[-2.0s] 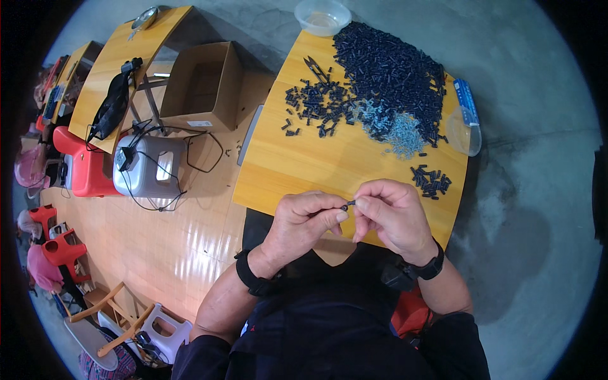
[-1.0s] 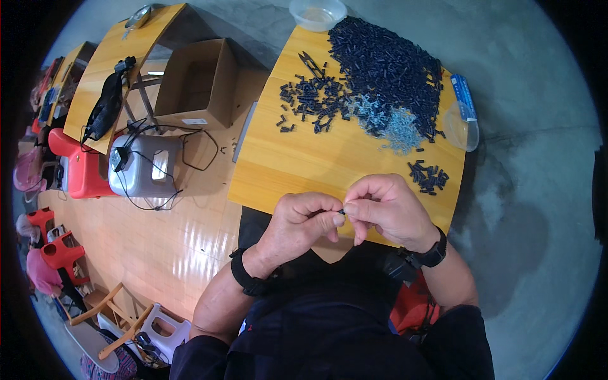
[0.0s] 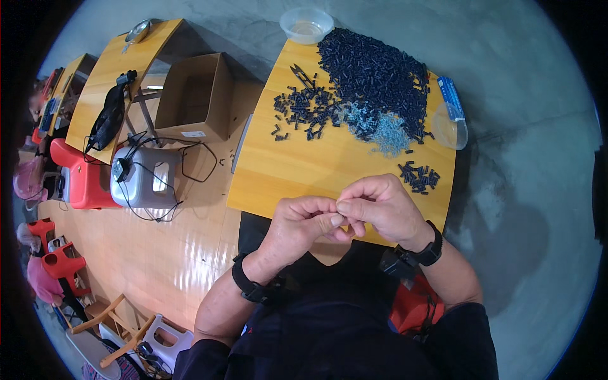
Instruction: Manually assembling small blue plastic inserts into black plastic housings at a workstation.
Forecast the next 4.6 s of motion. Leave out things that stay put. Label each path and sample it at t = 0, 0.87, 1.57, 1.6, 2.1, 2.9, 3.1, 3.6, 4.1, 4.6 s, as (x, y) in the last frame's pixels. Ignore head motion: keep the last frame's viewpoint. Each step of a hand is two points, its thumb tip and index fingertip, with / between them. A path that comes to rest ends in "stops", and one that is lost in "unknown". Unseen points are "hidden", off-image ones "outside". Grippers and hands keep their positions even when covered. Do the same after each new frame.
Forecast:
black plastic housing: hidden (337, 211) (333, 214) (333, 214) (329, 209) (326, 221) (328, 222) (337, 219) hidden hidden
left hand: (339, 215)/(348, 212) (334, 215)/(340, 211) (331, 215)/(339, 215) (331, 215)/(339, 215) (320, 214)/(331, 210) (319, 221)/(329, 218) (324, 223)/(334, 219) (333, 229)/(336, 219) (332, 227)/(340, 213) (337, 237)/(346, 228)
right hand: (343, 202)/(338, 208) (343, 199)/(339, 207) (339, 207)/(336, 211) (338, 206)/(336, 211) (348, 196)/(336, 203) (331, 215)/(328, 220) (334, 213)/(331, 219) (352, 193)/(333, 236) (339, 200)/(317, 233) (331, 216)/(341, 250)

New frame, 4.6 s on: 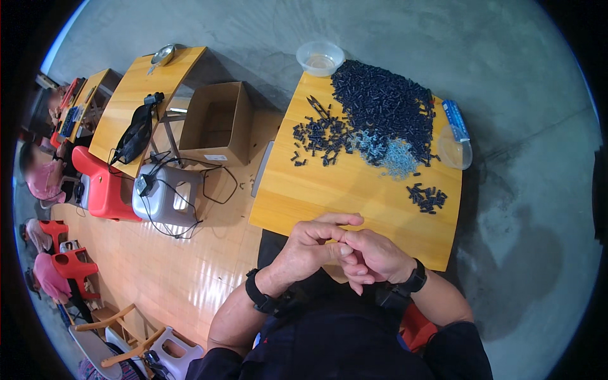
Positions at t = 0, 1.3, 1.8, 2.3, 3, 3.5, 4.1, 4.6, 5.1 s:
left hand: (349, 248)/(357, 239) (338, 236)/(341, 225) (299, 203)/(301, 200) (302, 202)/(304, 201) (304, 203)/(304, 201) (305, 204)/(304, 201) (314, 178)/(289, 138) (318, 178)/(302, 140) (317, 177)/(291, 136)
right hand: (344, 230)/(353, 260) (350, 223)/(351, 237) (406, 198)/(414, 189) (339, 178)/(341, 166) (333, 179)/(333, 170) (334, 160)/(332, 152) (323, 146)/(328, 144) (320, 151)/(323, 151) (324, 154)/(322, 150)

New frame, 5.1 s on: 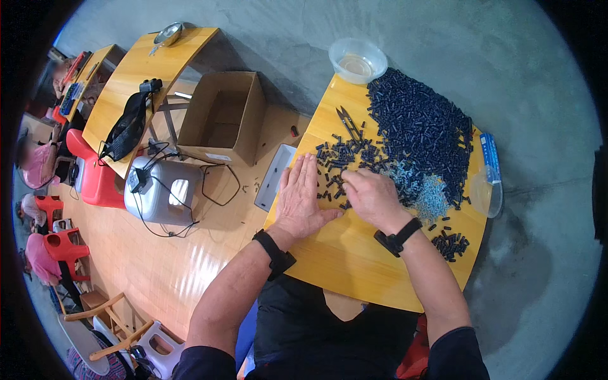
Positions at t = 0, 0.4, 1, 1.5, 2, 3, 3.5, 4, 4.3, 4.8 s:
left hand: (337, 211)/(311, 156) (336, 210)/(312, 156) (336, 211)/(333, 167) (327, 212)/(339, 187) (317, 202)/(313, 159) (308, 193)/(306, 153) (307, 181)/(312, 145) (304, 179)/(308, 146) (308, 169)/(308, 147) (317, 158)/(315, 154)
right hand: (350, 186)/(348, 179) (366, 198)/(366, 189) (357, 202)/(356, 191) (355, 202)/(356, 193) (354, 204)/(355, 197) (341, 234)/(346, 233) (353, 175)/(350, 168) (341, 170)/(343, 166) stops

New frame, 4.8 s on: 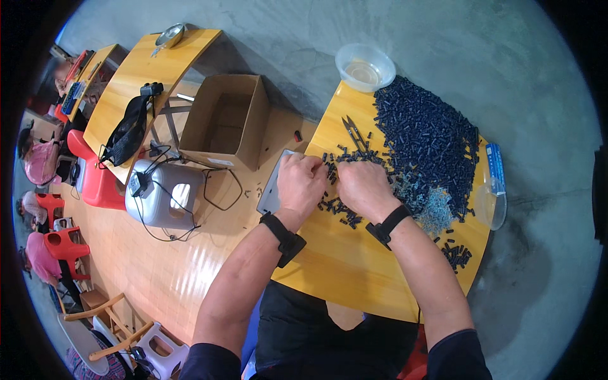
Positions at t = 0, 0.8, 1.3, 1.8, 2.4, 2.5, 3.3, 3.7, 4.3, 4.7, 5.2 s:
black plastic housing: hidden hidden hidden hidden hidden hidden hidden hidden hidden (377, 297) (364, 308)
black plastic housing: hidden hidden hidden (341, 181) (374, 225) stops
left hand: (321, 168)/(319, 164) (323, 156)/(319, 153) (325, 159)/(322, 155) (335, 182)/(335, 175) (366, 228)/(370, 220) (370, 231)/(373, 223) (329, 160)/(332, 137) (309, 176)/(307, 149) (357, 282)/(357, 269) (373, 306)/(375, 294) (362, 314)/(369, 303)
right hand: (347, 179)/(348, 179) (353, 185)/(355, 186) (379, 229)/(383, 232) (382, 227)/(386, 229) (384, 229)/(389, 230) (384, 230)/(390, 232) (388, 226)/(390, 225) (384, 228)/(390, 218) (393, 255)/(390, 253) (391, 293)/(385, 293) (376, 300)/(369, 306)

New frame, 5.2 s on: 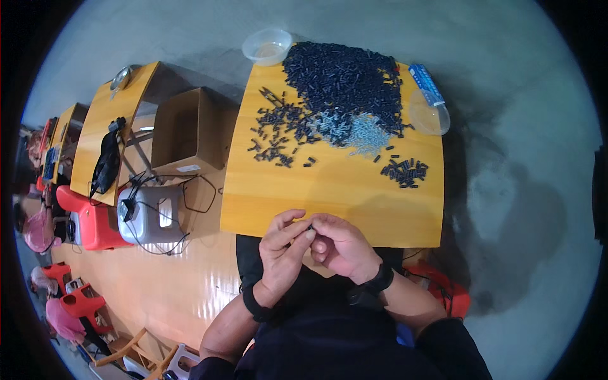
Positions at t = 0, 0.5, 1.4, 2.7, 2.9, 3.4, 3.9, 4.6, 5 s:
black plastic housing: (311, 227) (287, 217) (302, 218) (307, 228) (310, 231) stops
small blue plastic insert: hidden hidden hidden (325, 231) (320, 236) (318, 232) (316, 230) stops
left hand: (312, 235)/(312, 221) (289, 220)/(288, 217) (301, 224)/(302, 216) (308, 235)/(312, 229) (311, 236)/(312, 229) (309, 237)/(310, 228) (311, 239)/(315, 231) (310, 233)/(315, 227) (311, 233)/(315, 227)
right hand: (320, 218)/(315, 225) (348, 179)/(348, 177) (338, 184)/(335, 187) (334, 231)/(326, 230) (328, 238)/(321, 234) (326, 234)/(319, 234) (327, 227)/(320, 226) (320, 231)/(317, 227) (321, 230)/(320, 228)

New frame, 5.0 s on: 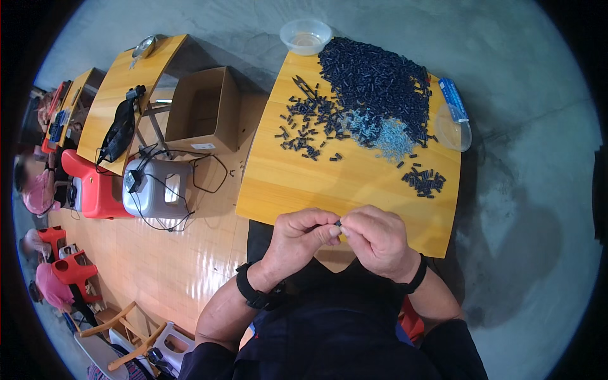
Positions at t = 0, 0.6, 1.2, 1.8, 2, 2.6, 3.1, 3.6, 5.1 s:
black plastic housing: (338, 224) (335, 217) (324, 222) (324, 222) (315, 215) (319, 211) (337, 232) (334, 236) (330, 234)
small blue plastic insert: (340, 225) (337, 216) (326, 221) (326, 221) (317, 214) (321, 210) (338, 231) hidden hidden
small black plastic cap: hidden hidden hidden hidden hidden hidden (356, 222) (341, 234) hidden
left hand: (335, 228)/(340, 223) (333, 224)/(337, 222) (322, 227)/(324, 222) (322, 228)/(324, 222) (315, 221)/(317, 215) (318, 218)/(322, 212) (333, 237)/(338, 230) (329, 242)/(337, 234) (330, 236)/(338, 232)
right hand: (348, 227)/(349, 225) (351, 195)/(349, 191) (327, 162)/(326, 159) (315, 162)/(320, 162) (319, 163)/(322, 165) (363, 173)/(355, 169) (365, 222)/(358, 218) (353, 234)/(344, 229) (343, 230)/(331, 229)

